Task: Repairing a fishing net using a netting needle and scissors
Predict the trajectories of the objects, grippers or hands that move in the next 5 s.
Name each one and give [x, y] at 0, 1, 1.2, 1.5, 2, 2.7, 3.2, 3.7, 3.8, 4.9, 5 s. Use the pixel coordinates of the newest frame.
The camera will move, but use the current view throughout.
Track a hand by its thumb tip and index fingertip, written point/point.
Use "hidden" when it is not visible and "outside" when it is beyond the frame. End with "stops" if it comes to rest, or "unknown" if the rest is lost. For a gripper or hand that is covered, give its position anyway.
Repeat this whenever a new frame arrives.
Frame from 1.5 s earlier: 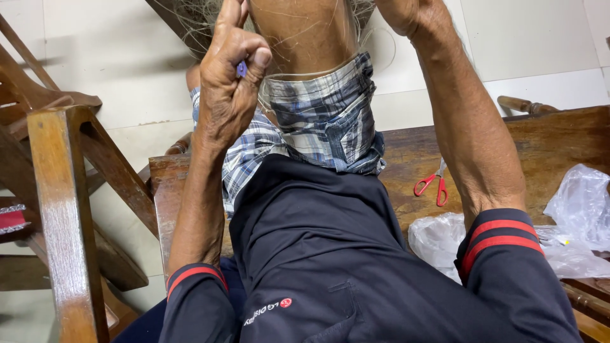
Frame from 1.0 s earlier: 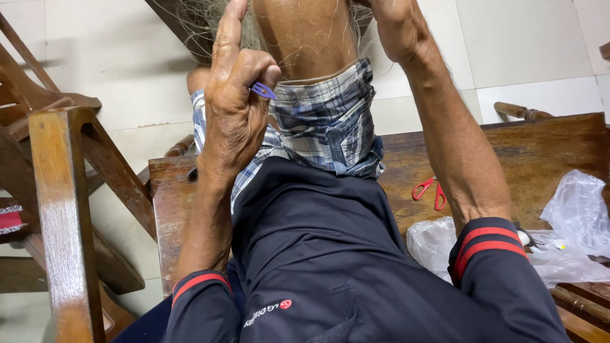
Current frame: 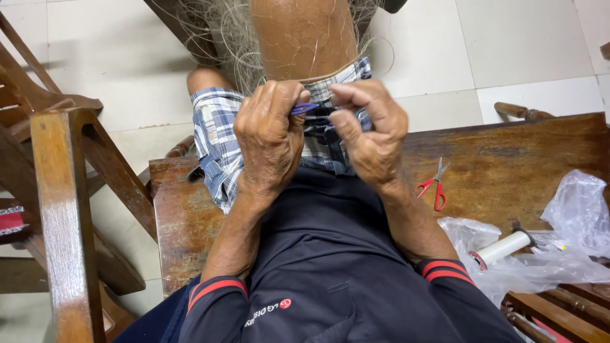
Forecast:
purple netting needle: [301, 110] [312, 118] [312, 117] [315, 118] [314, 114] [322, 115] [327, 120] [299, 118] [297, 117] [335, 130] [345, 132]
left hand: [308, 95]/[305, 97] [313, 103]/[308, 110] [311, 102]/[308, 109] [316, 105]/[310, 110] [316, 103]/[309, 109] [321, 106]/[319, 111] [325, 107]/[321, 115] [307, 111]/[307, 108] [308, 112]/[304, 101] [331, 142]/[319, 103] [337, 157]/[312, 109]
right hand: [339, 107]/[335, 85] [347, 25]/[322, 18] [353, 25]/[330, 13] [371, 28]/[348, 15] [346, 26]/[328, 32] [357, 18]/[324, 30] [355, 18]/[326, 28] [366, 56]/[350, 25] [372, 83]/[371, 54] [343, 126]/[330, 127] [357, 123]/[342, 124]

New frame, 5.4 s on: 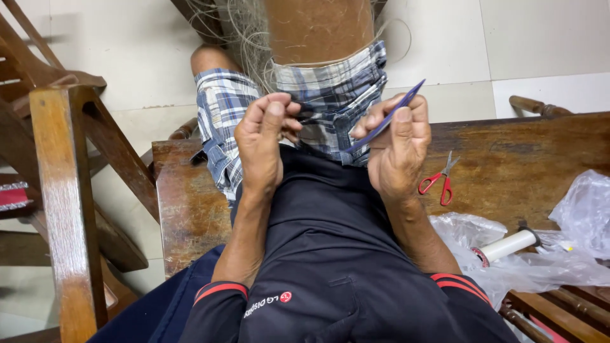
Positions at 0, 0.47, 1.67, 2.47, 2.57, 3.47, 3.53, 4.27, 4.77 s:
purple netting needle: [387, 119] [420, 108] [406, 55] [401, 63] [402, 64] [379, 52] [377, 49] [363, 55] [370, 63]
clear nylon fishing net: [250, 33] [250, 42] [256, 15] [255, 15] [254, 15] [253, 17] [253, 18] [249, 17] [245, 16]
left hand: [280, 107]/[284, 99] [276, 99]/[288, 90] [305, 67]/[301, 61] [303, 67]/[304, 74] [304, 70]/[305, 77] [305, 74]/[306, 81] [305, 73]/[305, 82] [307, 64]/[304, 67] [325, 65]/[324, 62]
right hand: [407, 110]/[393, 107] [434, 104]/[416, 98] [379, 53]/[380, 46] [374, 60]/[377, 51] [374, 59]/[377, 54] [360, 53]/[362, 46] [358, 52]/[362, 43] [372, 68]/[369, 63] [368, 69]/[363, 66]

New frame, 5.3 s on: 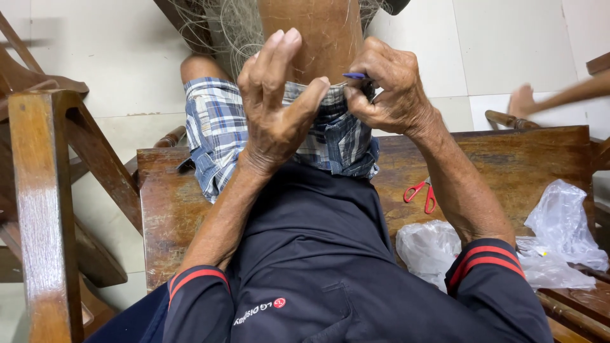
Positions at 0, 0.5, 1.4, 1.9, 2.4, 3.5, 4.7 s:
purple netting needle: [359, 76] [358, 75] [360, 81] [359, 80] [357, 80] [356, 84] [346, 123]
left hand: [321, 76]/[320, 79] [323, 84]/[320, 91] [331, 78]/[325, 82] [331, 78]/[327, 81] [329, 88]/[328, 82] [330, 85]/[325, 90] [323, 80]/[322, 89]
right hand: [356, 81]/[354, 79] [353, 80]/[353, 80] [348, 80]/[355, 80] [344, 80]/[354, 81] [342, 81]/[352, 81] [340, 85]/[349, 84] [345, 136]/[351, 124]

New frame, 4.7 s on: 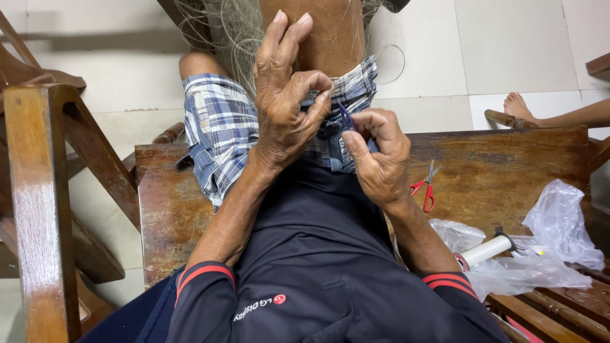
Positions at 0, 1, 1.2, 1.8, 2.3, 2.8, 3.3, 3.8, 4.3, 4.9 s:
purple netting needle: [348, 120] [365, 121] [353, 131] [357, 107] [362, 108] [358, 105] [357, 106] [342, 93] [331, 85] [331, 91]
left hand: [325, 77]/[324, 85] [322, 83]/[325, 87] [319, 82]/[322, 88] [319, 81]/[322, 86] [319, 81]/[322, 86] [320, 80]/[321, 85] [321, 80]/[322, 85] [323, 87]/[324, 91] [319, 88]/[312, 83] [323, 81]/[317, 84]
right hand: [348, 133]/[354, 122] [362, 121]/[365, 112] [352, 133]/[356, 122] [354, 108]/[353, 97] [360, 112]/[361, 102] [356, 109]/[356, 98] [356, 105]/[354, 96] [342, 95]/[340, 86] [336, 92]/[356, 66] [333, 96]/[353, 71]

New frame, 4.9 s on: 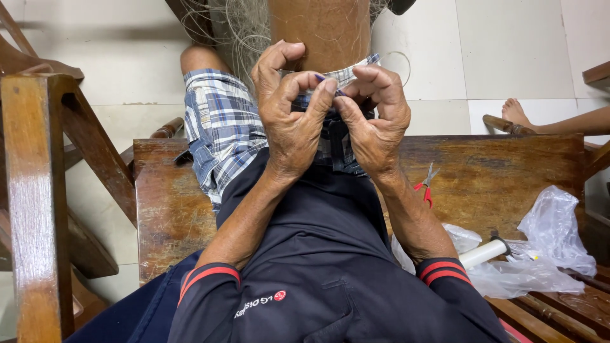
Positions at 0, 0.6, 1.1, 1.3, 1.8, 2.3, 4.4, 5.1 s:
purple netting needle: [335, 91] [296, 86] [227, 65] [167, 61] [113, 32] [250, 9] outside outside
clear nylon fishing net: [248, 24] [250, 19] [250, 28] [249, 37] [250, 39] [268, 34] hidden [273, 11]
left hand: [328, 79]/[322, 83] [273, 73]/[270, 74] [178, 47]/[183, 49] [123, 35]/[128, 25] [110, 38]/[121, 37] outside/[262, 5] outside outside
right hand: [337, 96]/[358, 71] [361, 78]/[361, 66] [359, 74]/[364, 72] [360, 71]/[364, 70] [375, 63]/[377, 72] [384, 60]/[387, 62] unknown

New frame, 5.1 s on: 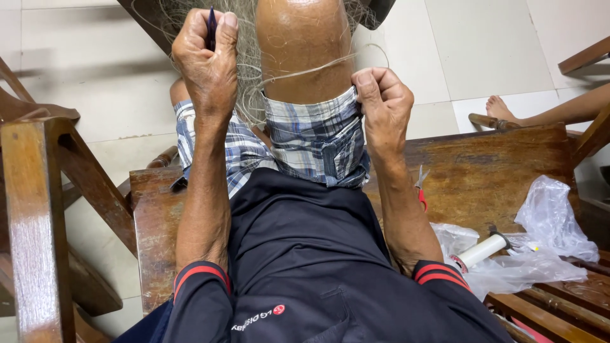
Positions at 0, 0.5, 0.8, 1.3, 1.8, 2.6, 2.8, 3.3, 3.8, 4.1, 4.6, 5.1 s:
purple netting needle: [212, 30] [224, 34] [227, 35] [221, 35] [225, 35] [224, 35] [213, 38] [129, 155] [157, 244] [179, 314] outside [78, 335]
clear nylon fishing net: [246, 46] [244, 46] [249, 46] [246, 40] [247, 44] [247, 47] [244, 49] [222, 50] [221, 47] stops
left hand: [229, 13]/[226, 35] [240, 16]/[238, 39] [242, 19]/[240, 44] [237, 17]/[234, 43] [241, 19]/[239, 41] [240, 19]/[238, 42] [232, 23]/[230, 32] [150, 156]/[171, 107] outside/[258, 311] outside/[238, 327] outside outside/[147, 269]
right hand: [361, 72]/[352, 78] [344, 41]/[344, 40] [350, 35]/[353, 49] [374, 38]/[372, 46] [381, 39]/[374, 50] [354, 61]/[361, 48] [354, 60]/[358, 53] [347, 65]/[356, 57] [344, 64]/[351, 60] [346, 61]/[354, 59] [350, 58]/[357, 55] [349, 57]/[359, 54]

